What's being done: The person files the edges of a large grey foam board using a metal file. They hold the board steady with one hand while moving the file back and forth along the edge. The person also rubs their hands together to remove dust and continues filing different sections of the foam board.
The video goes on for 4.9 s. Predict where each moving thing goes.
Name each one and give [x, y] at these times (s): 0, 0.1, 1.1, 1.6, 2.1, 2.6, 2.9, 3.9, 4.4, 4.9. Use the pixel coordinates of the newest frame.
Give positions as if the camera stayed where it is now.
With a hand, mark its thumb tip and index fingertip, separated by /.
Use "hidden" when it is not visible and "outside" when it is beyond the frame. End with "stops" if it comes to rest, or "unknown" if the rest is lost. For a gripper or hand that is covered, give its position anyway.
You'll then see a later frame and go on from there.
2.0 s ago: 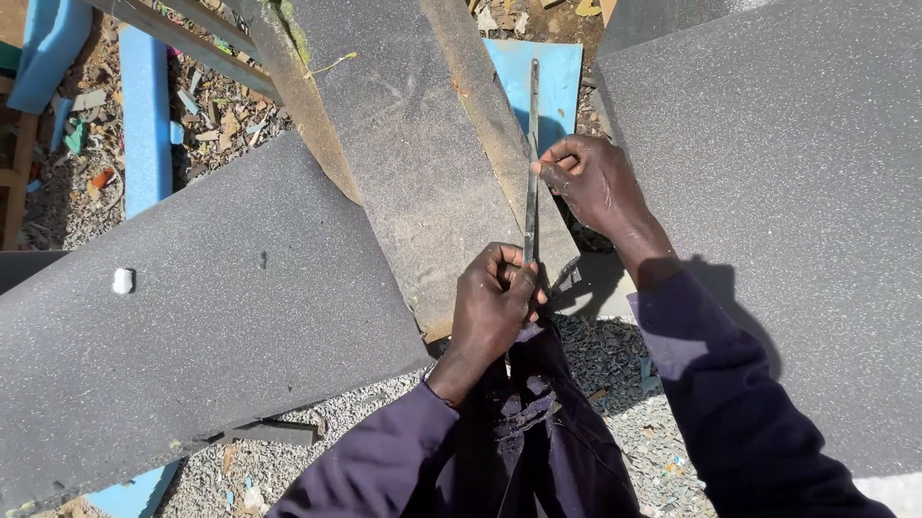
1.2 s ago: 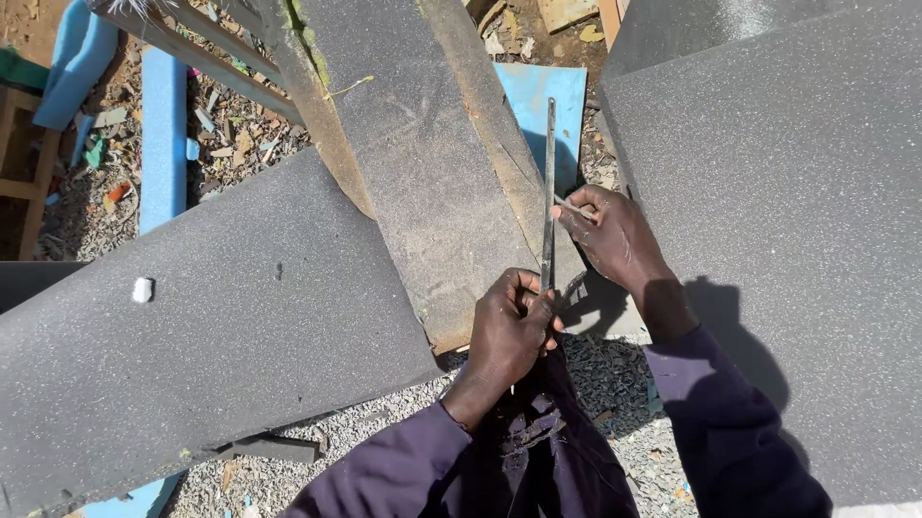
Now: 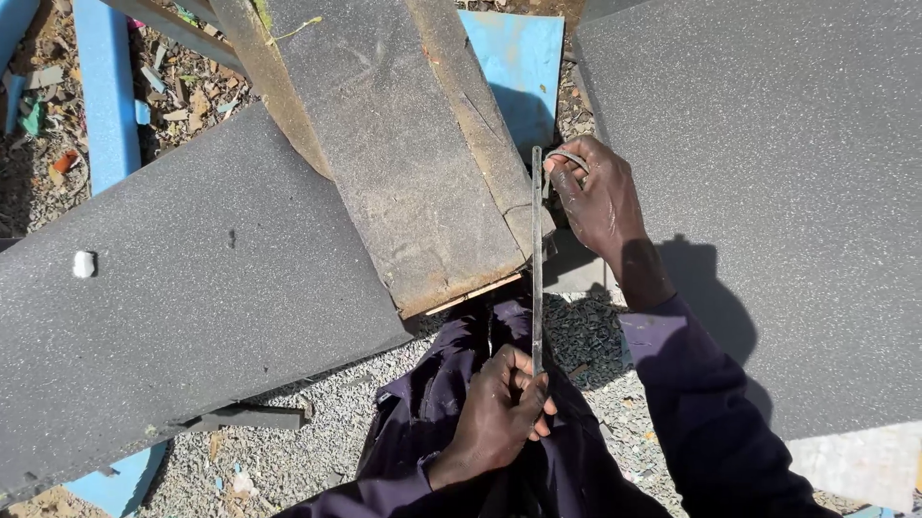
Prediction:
long thin metal blade (file): [537, 281] [533, 252] [562, 286] [475, 268] [299, 322] [76, 429] outside outside outside outside
short grey foam offcut: [565, 157] [572, 155] [593, 165] [648, 192] [409, 204] [155, 381] [129, 290] hidden hidden hidden
left hand: [548, 378]/[544, 379] [539, 346]/[536, 347] [559, 366]/[548, 376] [469, 357]/[477, 374] [340, 403]/[364, 409] [151, 496]/[170, 475] outside outside outside outside
right hand: [554, 159]/[558, 161] [560, 163]/[564, 166] [585, 179]/[588, 183] [621, 199]/[637, 216] [395, 215]/[407, 217] [167, 405]/[156, 387] [124, 309]/[125, 274] outside outside outside

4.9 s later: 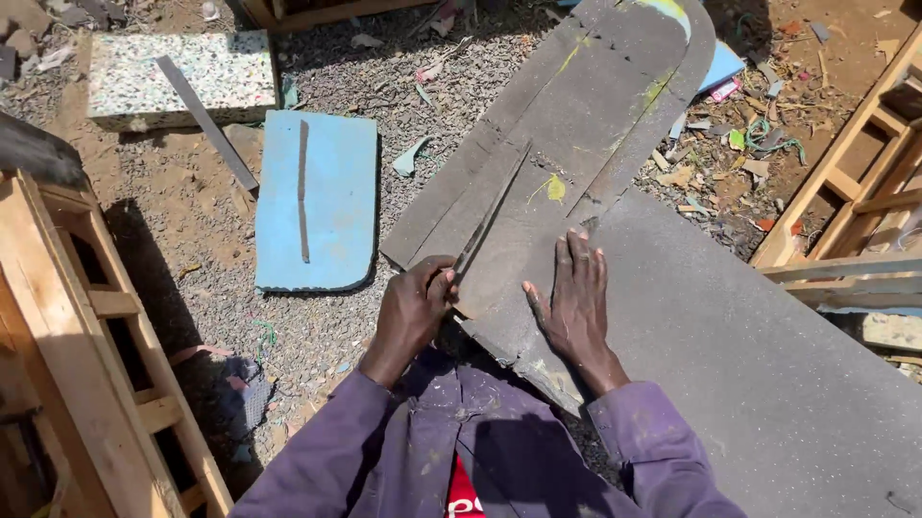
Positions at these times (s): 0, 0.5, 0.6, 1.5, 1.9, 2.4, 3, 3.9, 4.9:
long thin metal blade (file): [483, 230] [498, 196] [498, 196] [498, 196] [498, 196] [498, 196] [498, 196] [498, 196] [503, 203]
left hand: [449, 275]/[456, 268] [531, 250]/[551, 230] [532, 255]/[554, 234] [587, 268]/[582, 263] [589, 262]/[580, 261] [546, 250]/[562, 254] [513, 304]/[532, 296] [513, 294]/[529, 293] [472, 247]/[474, 245]
right hand: [522, 284]/[558, 242] [521, 275]/[548, 239] [524, 282]/[552, 248] [547, 270]/[559, 282] [542, 266]/[563, 277] [535, 292]/[553, 291] [495, 304]/[520, 324] [476, 316]/[509, 325] [470, 342]/[487, 351]

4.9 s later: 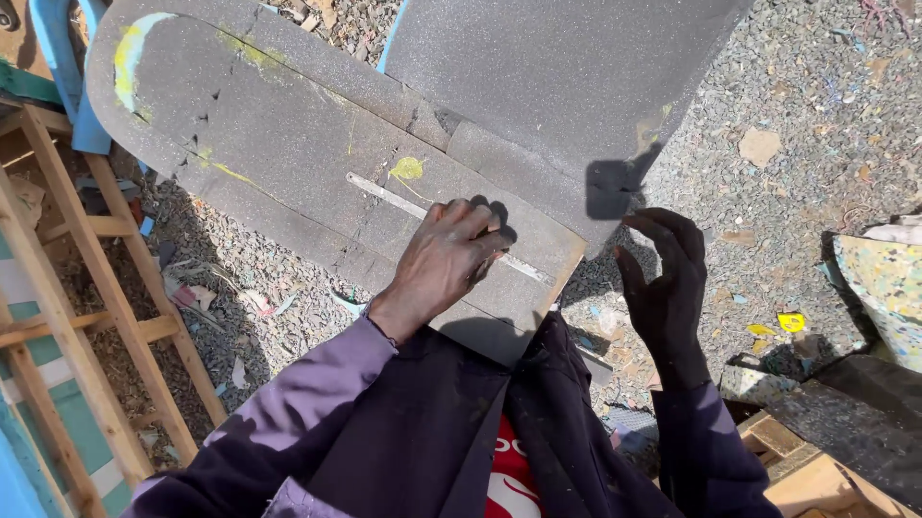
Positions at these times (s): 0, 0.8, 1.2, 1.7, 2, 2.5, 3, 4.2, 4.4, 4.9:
long thin metal blade (file): [449, 229] [456, 261] [421, 258] [192, 165] [188, 120] [250, 189] [305, 279] [208, 142] [246, 170] [268, 185]
left hand: [503, 255]/[498, 252] [404, 267]/[429, 257] [347, 306]/[368, 293] [248, 226]/[245, 221] [240, 167]/[236, 161] [303, 237]/[303, 226] [270, 268]/[237, 241] [249, 188]/[254, 179] [296, 223]/[301, 216] [314, 237]/[319, 229]
right hand: [614, 242]/[626, 222] [552, 253]/[530, 241] [510, 207]/[515, 199] [467, 274]/[443, 236] [407, 333]/[393, 279] [375, 332]/[363, 295] [335, 291]/[344, 283] [423, 297]/[414, 245] [412, 302]/[407, 248] [415, 299]/[408, 247]

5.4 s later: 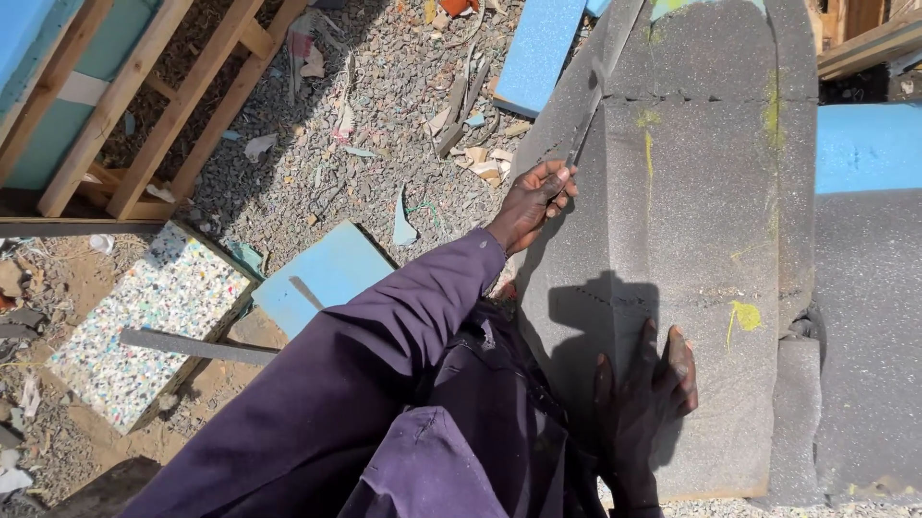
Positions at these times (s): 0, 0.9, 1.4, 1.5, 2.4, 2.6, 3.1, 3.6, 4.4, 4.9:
long thin metal blade (file): [592, 104] [565, 204] [589, 160] [563, 211] [618, 149] [577, 202] [628, 168] [628, 190] [560, 265] [572, 273]
left hand: [569, 174]/[576, 168] [534, 269]/[540, 268] [548, 244]/[551, 242] [529, 280]/[533, 280] [562, 224]/[567, 222] [529, 264]/[534, 265] [561, 228]/[566, 229] [555, 247]/[562, 247] [499, 296]/[504, 296] [510, 297]/[515, 296]
right hand: [606, 356]/[655, 324] [604, 353]/[652, 321] [601, 352]/[651, 320] [600, 352]/[648, 321] [590, 353]/[645, 318] [590, 355]/[643, 318] [590, 347]/[641, 315] stops

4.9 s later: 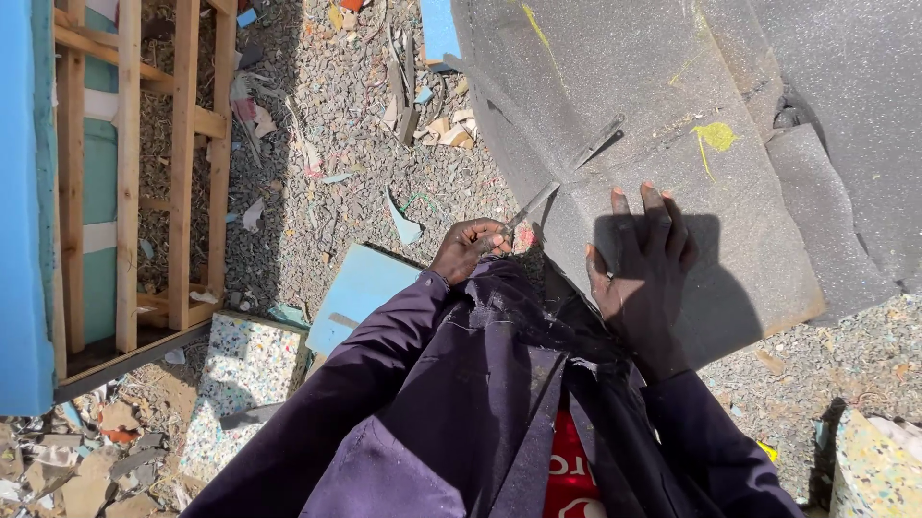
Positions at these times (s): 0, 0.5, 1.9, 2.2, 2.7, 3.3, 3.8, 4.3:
long thin metal blade (file): [556, 186] [569, 187] [579, 187] [676, 111] [586, 222] [577, 247] [578, 260] [598, 268]
long thin grey foam strip: [530, 129] [530, 129] [530, 129] [551, 146] [560, 163] [575, 173] [581, 188] [571, 188]
left hand: [507, 236]/[512, 233] [510, 231]/[517, 228] [530, 229]/[538, 225] [568, 196]/[574, 199] [521, 258]/[522, 274] [501, 265]/[509, 274] [502, 272]/[506, 280] [525, 269]/[530, 269]
right hand: [591, 246]/[615, 190] [588, 247]/[613, 193] [578, 155]/[599, 97] [592, 182]/[579, 189] [569, 169]/[587, 183] [563, 160]/[588, 183] [561, 165]/[581, 186] [545, 160]/[564, 174]

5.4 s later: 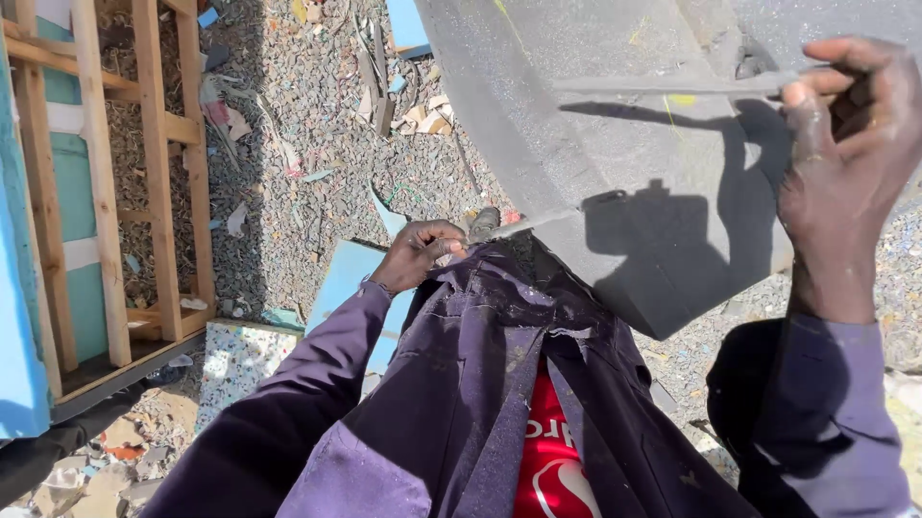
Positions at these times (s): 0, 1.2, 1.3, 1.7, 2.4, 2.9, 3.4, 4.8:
long thin metal blade (file): [536, 222] [547, 79] [550, 71] stops
long thin grey foam strip: [699, 86] [615, 227] [611, 215] [687, 216] hidden hidden hidden hidden
left hand: [462, 239]/[466, 248] [479, 96]/[490, 83] [444, 49]/[458, 44] outside outside [656, 81]/[687, 57] [719, 127]/[736, 116] [739, 127]/[748, 107]
right hand: [801, 80]/[819, 53] [658, 236]/[646, 232] [634, 232]/[630, 225] [761, 215]/[748, 236] [749, 223]/[741, 246] [724, 176]/[740, 153] [740, 138]/[746, 109] [780, 123]/[789, 89]

